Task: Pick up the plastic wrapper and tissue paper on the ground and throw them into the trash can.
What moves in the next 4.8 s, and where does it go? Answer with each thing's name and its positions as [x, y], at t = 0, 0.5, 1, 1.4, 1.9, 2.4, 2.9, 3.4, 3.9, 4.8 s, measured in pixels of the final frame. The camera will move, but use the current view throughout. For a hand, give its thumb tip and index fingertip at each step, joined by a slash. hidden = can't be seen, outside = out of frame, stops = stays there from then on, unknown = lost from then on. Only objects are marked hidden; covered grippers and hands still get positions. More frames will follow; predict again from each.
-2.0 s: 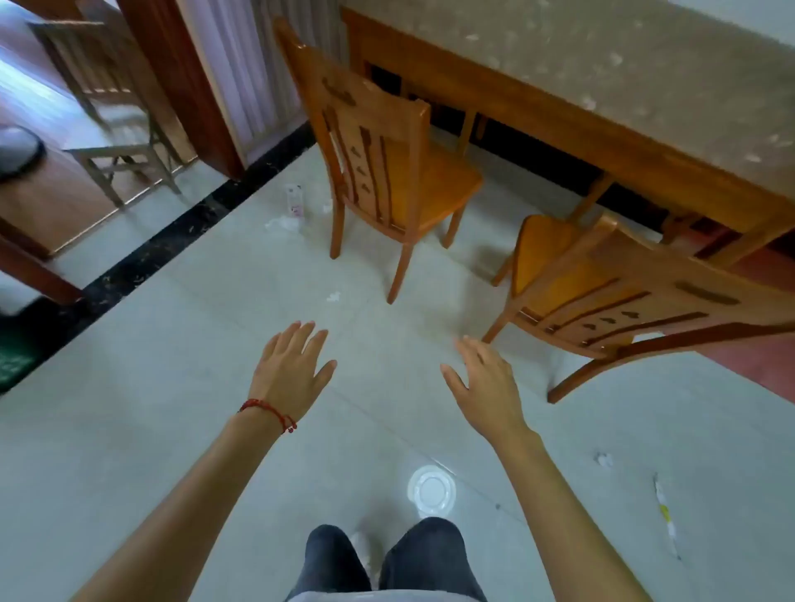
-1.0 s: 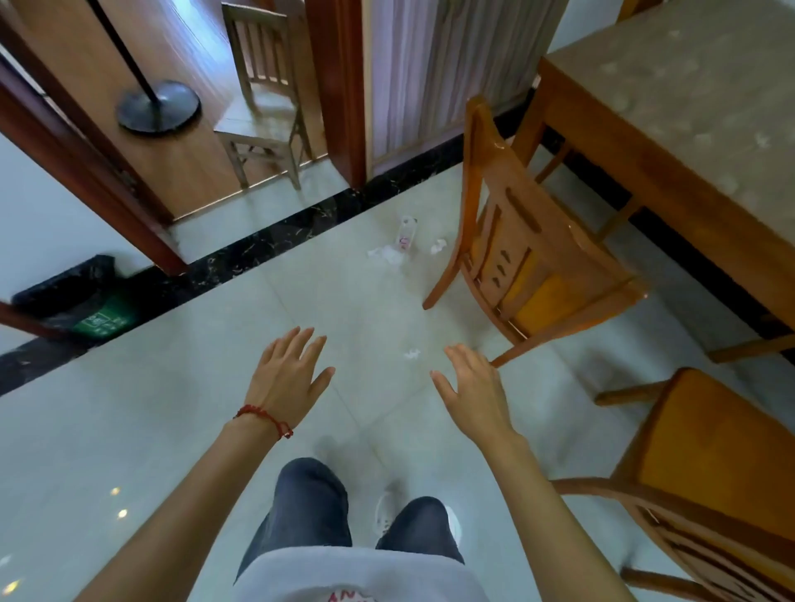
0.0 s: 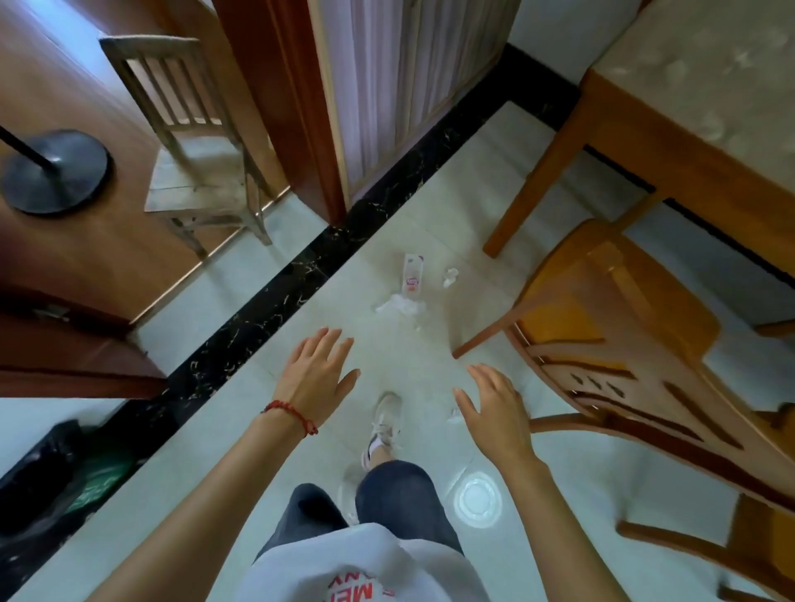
crumpled clear plastic wrapper: [402, 307] [402, 307] [402, 307] [402, 307] [402, 307] [414, 309] [414, 319] [427, 349] [426, 357] [398, 320]
small crumpled white tissue: [455, 415] [455, 415] [455, 415] [455, 415] [455, 415] [455, 415] [455, 415] [455, 415] [454, 409] [431, 339]
left hand: [357, 368]/[348, 335] [378, 288]/[372, 265] [384, 274]/[385, 257] [389, 287]/[391, 272] [401, 303]/[402, 289] [406, 313]/[414, 295] [416, 322]/[404, 315] [429, 351]/[426, 349] [428, 359]/[423, 354] [402, 319]/[395, 322]
right hand: [453, 387]/[466, 362] [446, 321]/[458, 308] [439, 314]/[454, 307] [434, 319]/[447, 313] [433, 335]/[443, 329] [432, 339]/[441, 331] [435, 350]/[443, 344] [457, 392]/[469, 391] [447, 404]/[455, 402] [427, 336]/[432, 332]

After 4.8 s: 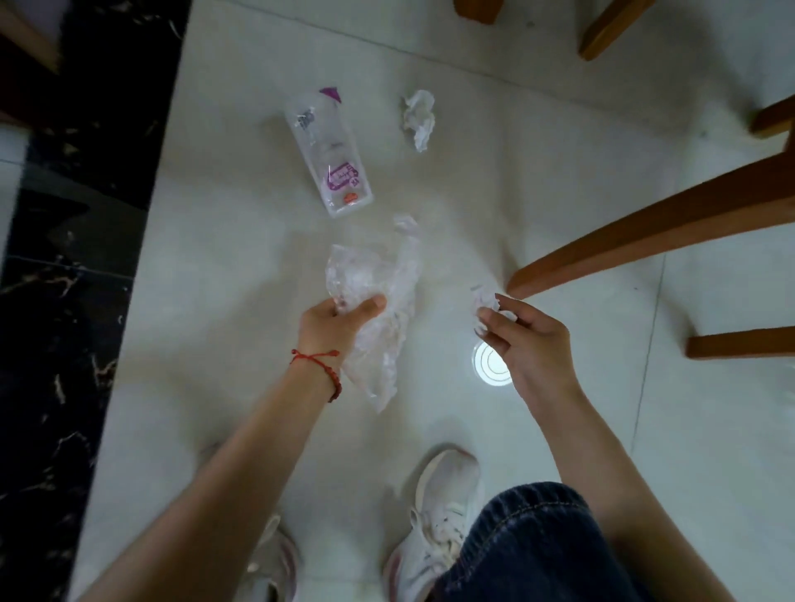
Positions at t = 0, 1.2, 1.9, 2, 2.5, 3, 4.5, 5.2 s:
crumpled clear plastic wrapper: [373, 304] hidden hidden hidden hidden hidden hidden outside
small crumpled white tissue: [484, 309] hidden hidden hidden hidden hidden hidden outside

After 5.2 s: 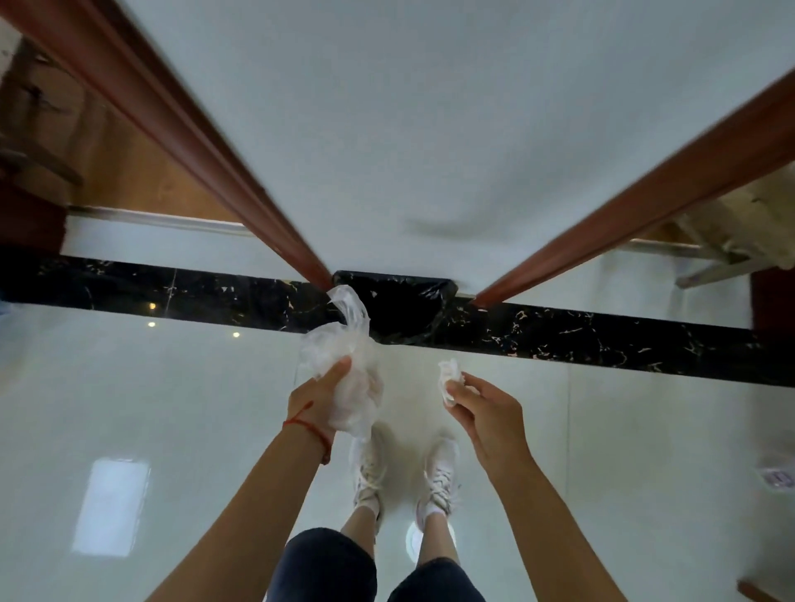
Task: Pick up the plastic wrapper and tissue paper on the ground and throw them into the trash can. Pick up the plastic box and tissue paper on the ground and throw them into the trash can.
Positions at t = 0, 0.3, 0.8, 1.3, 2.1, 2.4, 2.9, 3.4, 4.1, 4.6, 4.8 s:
crumpled clear plastic wrapper: [345, 366] [351, 335] [388, 318] [388, 318] [388, 318] [388, 318] [388, 318] [388, 318] hidden hidden hidden
small crumpled white tissue: [450, 380] [463, 380] [468, 369] [417, 325] [402, 311] [402, 311] [402, 311] [402, 311] hidden hidden hidden
left hand: [349, 358]/[351, 374] [356, 324]/[358, 350] [367, 317]/[358, 318] [351, 348]/[341, 328] [349, 339]/[339, 309] [380, 374]/[372, 332] [523, 455]/[515, 383] outside outside outside outside
right hand: [446, 384]/[448, 371] [455, 371]/[458, 363] [457, 356]/[459, 348] [404, 320]/[407, 316] [445, 349]/[464, 321] [513, 399]/[539, 359] [685, 563]/[727, 509] outside outside outside outside

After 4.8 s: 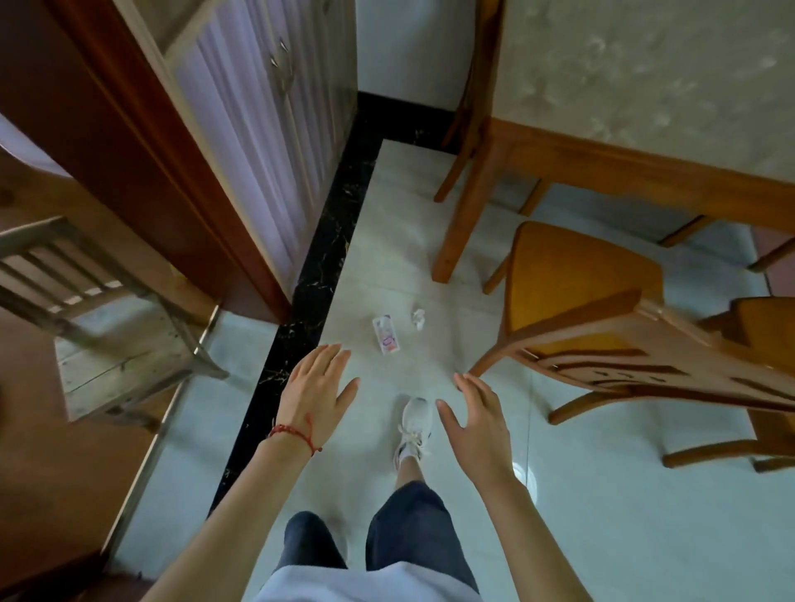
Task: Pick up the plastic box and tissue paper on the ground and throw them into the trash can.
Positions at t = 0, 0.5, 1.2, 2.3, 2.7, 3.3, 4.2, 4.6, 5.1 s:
clear plastic box with purple label: [386, 334] [386, 334] [386, 334] [384, 336] [382, 325] [377, 323] [374, 302] [364, 266] [339, 222]
longer crumpled white tissue: [419, 319] [419, 319] [419, 319] [419, 319] [417, 317] [414, 317] [421, 312] [418, 280] [409, 228]
left hand: [354, 381]/[342, 355] [386, 280]/[374, 264] [379, 307]/[371, 297] [381, 329]/[380, 325] [376, 323]/[374, 323] [372, 320]/[369, 319] [367, 299]/[365, 299] [356, 263]/[352, 258] [329, 220]/[324, 215]
right hand: [440, 399]/[455, 372] [450, 294]/[461, 282] [417, 304]/[425, 294] [415, 325]/[420, 316] [416, 319]/[423, 310] [412, 318]/[412, 314] [413, 304]/[415, 301] [409, 270]/[411, 270] [399, 217]/[400, 215]

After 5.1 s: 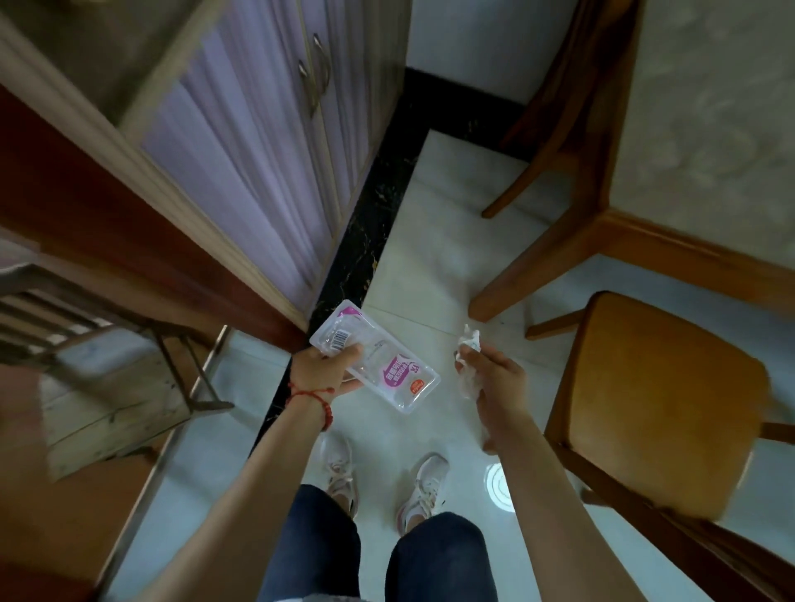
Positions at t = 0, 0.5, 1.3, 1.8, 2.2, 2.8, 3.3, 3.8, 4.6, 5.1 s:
clear plastic box with purple label: [375, 355] [329, 350] [277, 565] outside outside outside outside outside outside outside
longer crumpled white tissue: [468, 357] [453, 377] [389, 588] outside outside outside outside outside outside outside
left hand: [361, 348]/[355, 341] [292, 366]/[283, 366] outside outside outside outside outside outside outside outside
right hand: [457, 350]/[459, 342] [439, 360]/[443, 349] [365, 575]/[358, 548] outside outside outside outside outside outside outside

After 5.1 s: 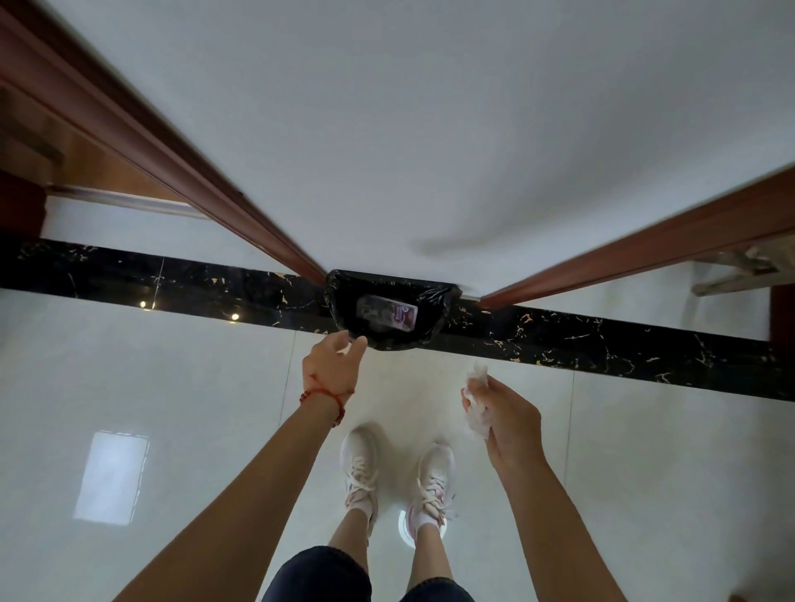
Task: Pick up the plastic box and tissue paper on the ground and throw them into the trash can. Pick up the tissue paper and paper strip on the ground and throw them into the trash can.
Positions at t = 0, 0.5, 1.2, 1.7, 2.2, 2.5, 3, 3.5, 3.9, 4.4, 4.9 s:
longer crumpled white tissue: [478, 400] [413, 323] [376, 337] hidden hidden hidden hidden hidden hidden hidden hidden
left hand: [360, 337]/[345, 333] [345, 374]/[332, 349] [344, 389]/[326, 351] [410, 488]/[381, 394] [550, 584]/[567, 408] outside outside unknown
right hand: [465, 382]/[461, 384] [408, 319]/[407, 327] [440, 375]/[457, 341] [613, 517]/[640, 439] outside outside unknown

